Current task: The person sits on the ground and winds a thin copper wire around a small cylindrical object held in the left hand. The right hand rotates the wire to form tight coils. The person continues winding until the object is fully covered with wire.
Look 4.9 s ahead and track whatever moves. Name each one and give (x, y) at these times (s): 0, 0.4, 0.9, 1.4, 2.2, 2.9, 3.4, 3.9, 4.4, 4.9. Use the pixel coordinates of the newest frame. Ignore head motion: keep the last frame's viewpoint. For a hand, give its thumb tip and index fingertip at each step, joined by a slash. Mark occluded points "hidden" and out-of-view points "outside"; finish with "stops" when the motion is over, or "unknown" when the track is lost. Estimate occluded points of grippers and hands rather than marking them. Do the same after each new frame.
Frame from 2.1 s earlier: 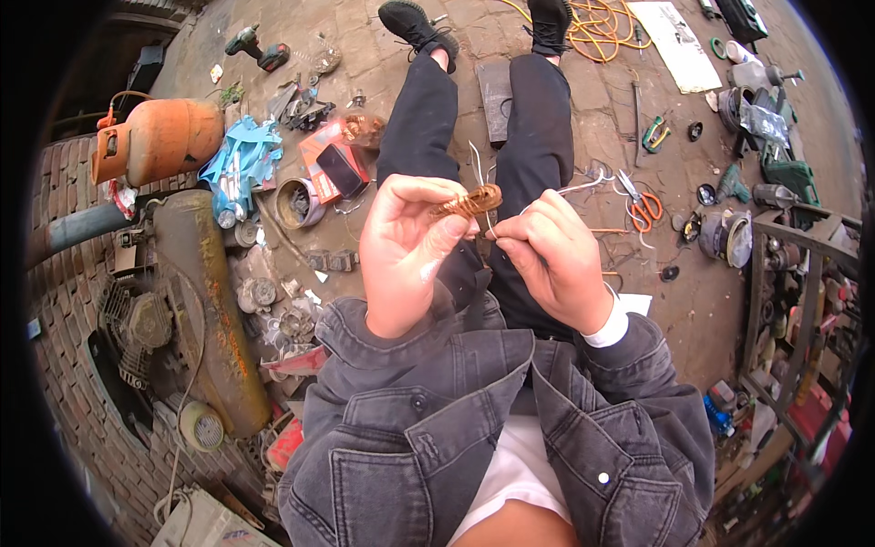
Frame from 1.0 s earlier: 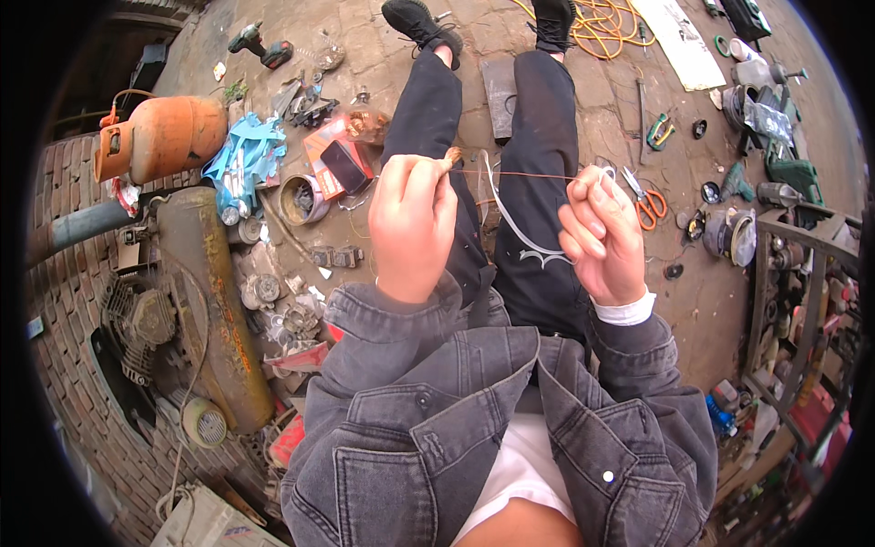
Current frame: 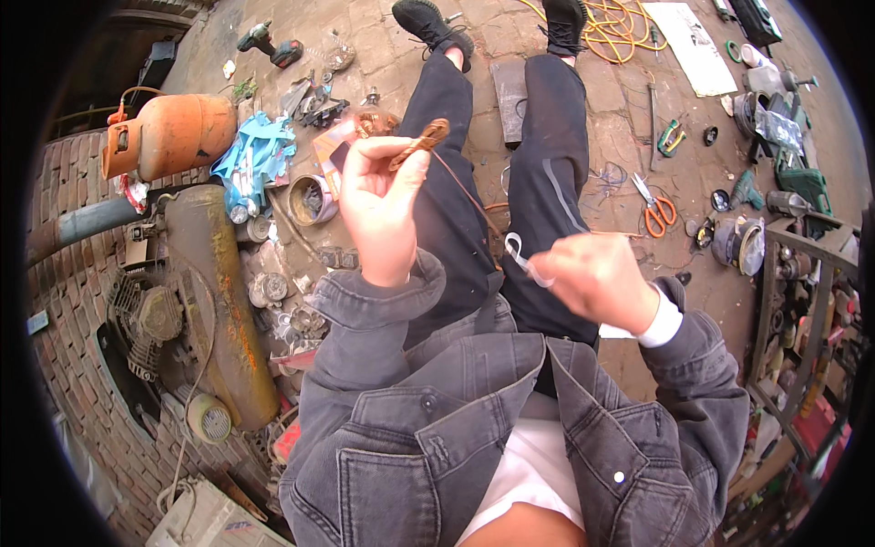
copper wire coil: (421, 142) (517, 259) (493, 183) (461, 172) (518, 237) (486, 259) (501, 252) (493, 259) (485, 281) (435, 273)
white string: (526, 260) (575, 134) (545, 214) (508, 223) (542, 206) (575, 252) (565, 194) (537, 250) (572, 238) (613, 211)
left hand: (421, 156)/(403, 144) (502, 257)/(490, 242) (476, 195)/(480, 186) (450, 184)/(439, 170) (505, 243)/(517, 218) (474, 268)/(497, 239) (498, 253)/(500, 242) (471, 243)/(504, 264) (475, 260)/(480, 286) (420, 248)/(432, 282)
right hand: (544, 278)/(539, 267) (594, 120)/(590, 113) (570, 229)/(565, 214) (527, 244)/(527, 237) (565, 198)/(554, 196) (566, 241)/(561, 171) (577, 183)/(573, 187) (572, 187)/(574, 209) (642, 170)/(641, 194) (743, 160)/(744, 169)

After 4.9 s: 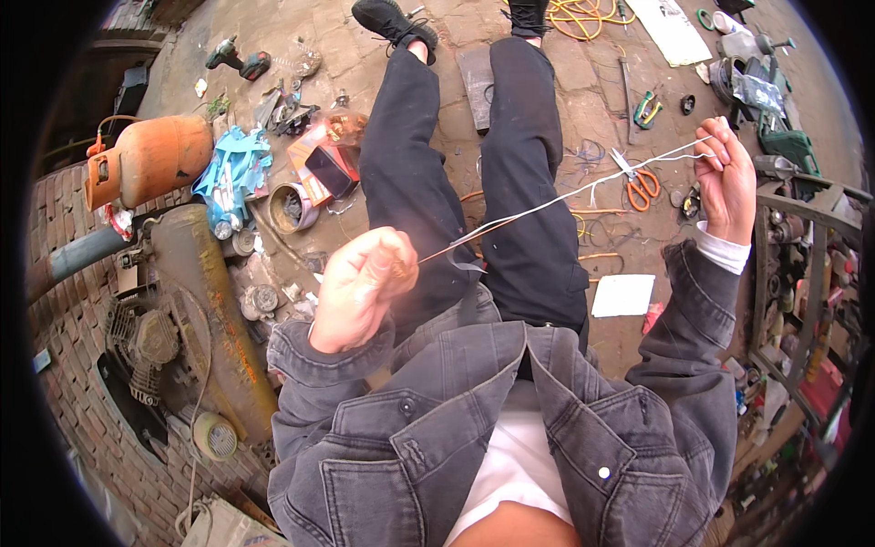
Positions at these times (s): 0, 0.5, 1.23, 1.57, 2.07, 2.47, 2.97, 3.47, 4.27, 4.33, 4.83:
copper wire coil: (401, 267) (367, 264) (310, 244) (308, 259) (243, 230) (245, 234) (322, 235) (311, 239) (331, 243) (334, 244) (354, 250)
white string: (588, 187) (608, 186) (407, 208) (403, 202) (465, 192) (495, 182) (504, 202) (501, 205) (536, 172) (539, 174) (530, 203)
left hand: (381, 243)/(400, 277) (355, 246)/(368, 278) (281, 220)/(319, 259) (278, 234)/(318, 277) (232, 222)/(253, 242) (238, 226)/(264, 243) (291, 227)/(331, 242) (280, 230)/(316, 240) (312, 227)/(338, 245) (309, 228)/(338, 245) (337, 233)/(355, 253)
right hand: (720, 122)/(721, 131) (755, 137)/(755, 143) (576, 165)/(571, 138) (447, 198)/(426, 173) (524, 195)/(526, 196) (595, 149)/(590, 179) (545, 167)/(555, 175) (530, 198)/(548, 207) (590, 145)/(573, 144) (599, 141)/(579, 133) (601, 130)/(612, 171)

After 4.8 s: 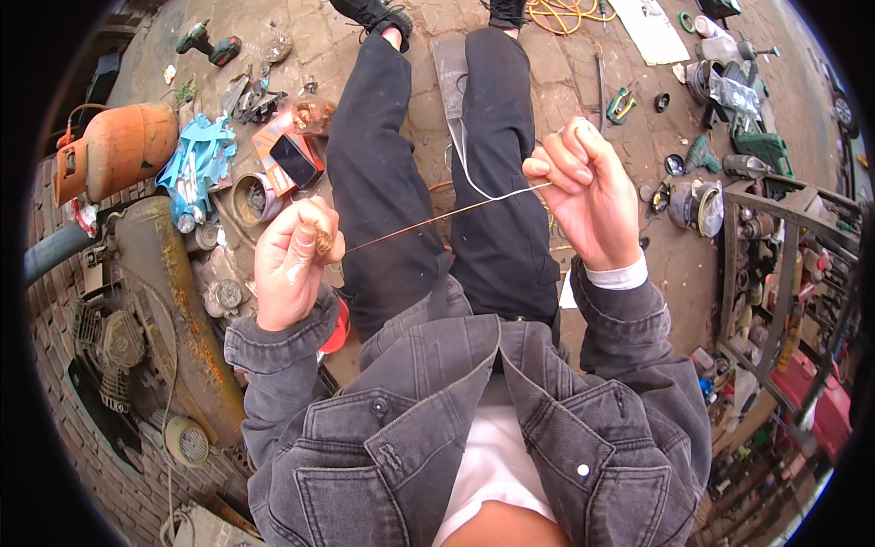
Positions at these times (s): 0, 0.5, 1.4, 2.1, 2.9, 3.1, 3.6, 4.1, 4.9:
copper wire coil: (323, 242) (249, 246) (186, 233) (353, 232) (371, 146) (360, 114) (482, 202) (404, 79) (443, 208)
white string: (509, 194) (640, 124) (383, 229) (505, 199) (515, 289) (505, 318) (649, 98) (467, 304) (577, 98)
left hand: (305, 224)/(323, 246) (229, 236)/(256, 245) (162, 228)/(199, 245) (350, 222)/(343, 232) (359, 149)/(364, 142) (353, 116)/(369, 111) (454, 198)/(491, 192) (395, 88)/(391, 81) (428, 206)/(425, 195)
right hand: (585, 123)/(595, 164) (677, 121)/(681, 150) (409, 236)/(402, 239) (550, 205)/(549, 199) (567, 341)/(561, 299) (564, 367)/(542, 349) (740, 75)/(723, 57) (515, 336)/(497, 329) (636, 75)/(633, 61)

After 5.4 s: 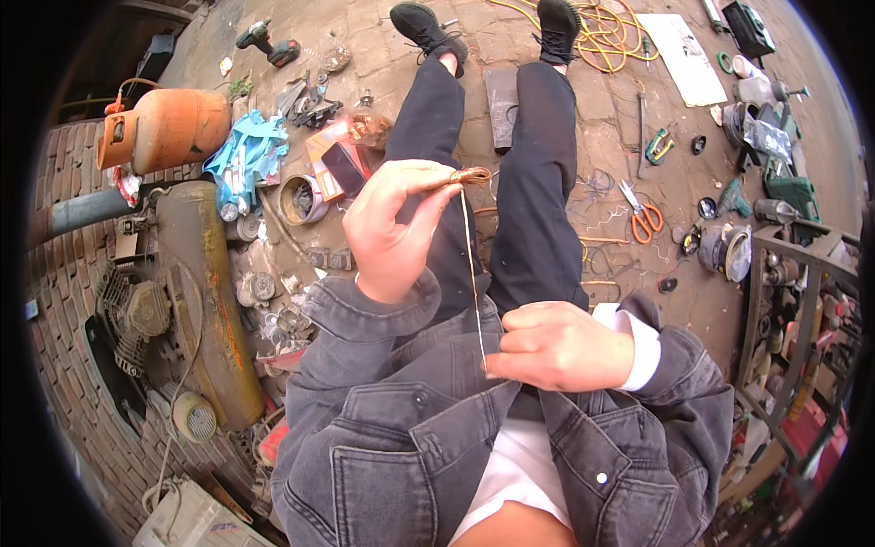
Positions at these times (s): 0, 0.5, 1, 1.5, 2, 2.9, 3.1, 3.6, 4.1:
copper wire coil: (462, 176) (440, 177) (443, 188) (492, 226) (529, 261) (538, 277) (527, 272) hidden hidden
white string: (481, 342) (477, 248) (487, 206) (542, 192) (567, 203) (581, 233) (569, 274) (555, 246) (540, 220)
left hand: (456, 189)/(446, 175) (423, 188)/(407, 176) (424, 205)/(421, 194) (475, 232)/(485, 210) (510, 257)/(535, 243) (525, 271)/(545, 268) (530, 265)/(545, 255) (527, 268)/(532, 253) (525, 264)/(526, 246)
right hand: (504, 373)/(493, 362) (484, 255)/(486, 256) (503, 213)/(502, 213) (570, 171)/(571, 165) (589, 170)/(586, 164) (598, 209)/(612, 156) (592, 271)/(592, 244) (575, 283)/(566, 253) (551, 258)/(556, 240)

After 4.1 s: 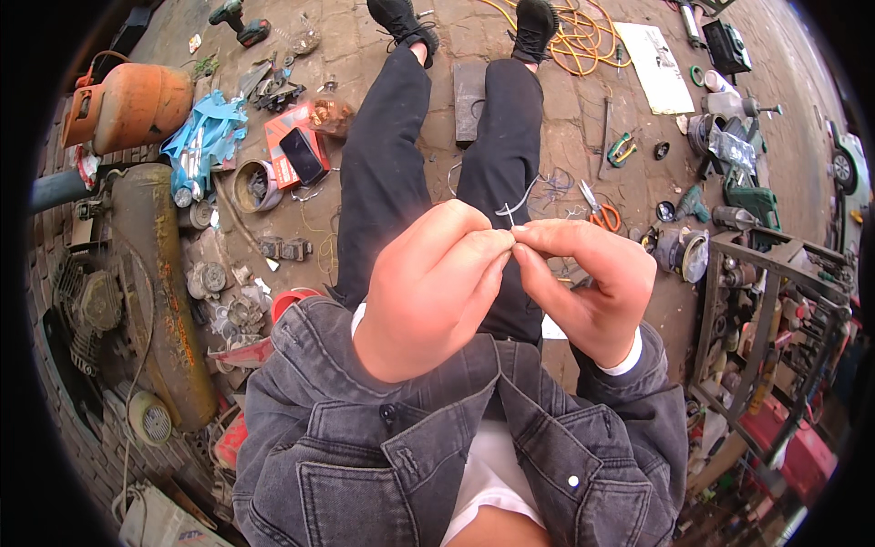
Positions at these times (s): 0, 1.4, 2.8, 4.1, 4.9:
white string: (514, 211) (524, 204) (448, 215) hidden (482, 291)
left hand: (495, 256)/(499, 237) (481, 245)/(482, 229) (440, 186)/(446, 172) (475, 262)/(486, 231) (481, 268)/(490, 243)
right hand: (523, 250)/(530, 231) (509, 242)/(503, 215) (472, 203)/(463, 200) (495, 247)/(511, 227) (501, 298)/(537, 236)

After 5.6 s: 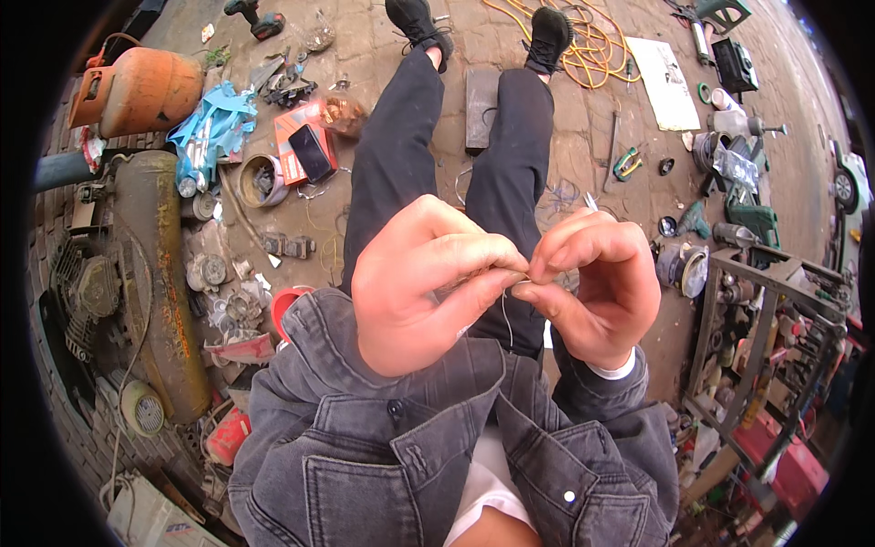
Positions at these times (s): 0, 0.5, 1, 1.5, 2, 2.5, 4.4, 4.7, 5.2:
copper wire coil: hidden (511, 274) (507, 259) (505, 252) (501, 245) hidden (454, 269) (468, 269) hidden
white string: (505, 308) (514, 219) (519, 317) (487, 230) (517, 233) (528, 240) (511, 227) (498, 219) (569, 196)
left hand: (502, 275)/(514, 256) (492, 294)/(517, 277) (475, 300)/(513, 268) (486, 272)/(515, 265) (485, 263)/(497, 238) (491, 265)/(506, 243) (485, 264)/(496, 245) (486, 266)/(502, 247) (492, 260)/(508, 240)
right hand: (506, 290)/(554, 259) (514, 302)/(541, 275) (542, 289)/(544, 273) (528, 280)/(543, 262) (580, 239)/(582, 221) (527, 267)/(540, 252) (613, 231)/(618, 217) (530, 274)/(527, 243) (535, 257)/(541, 245)

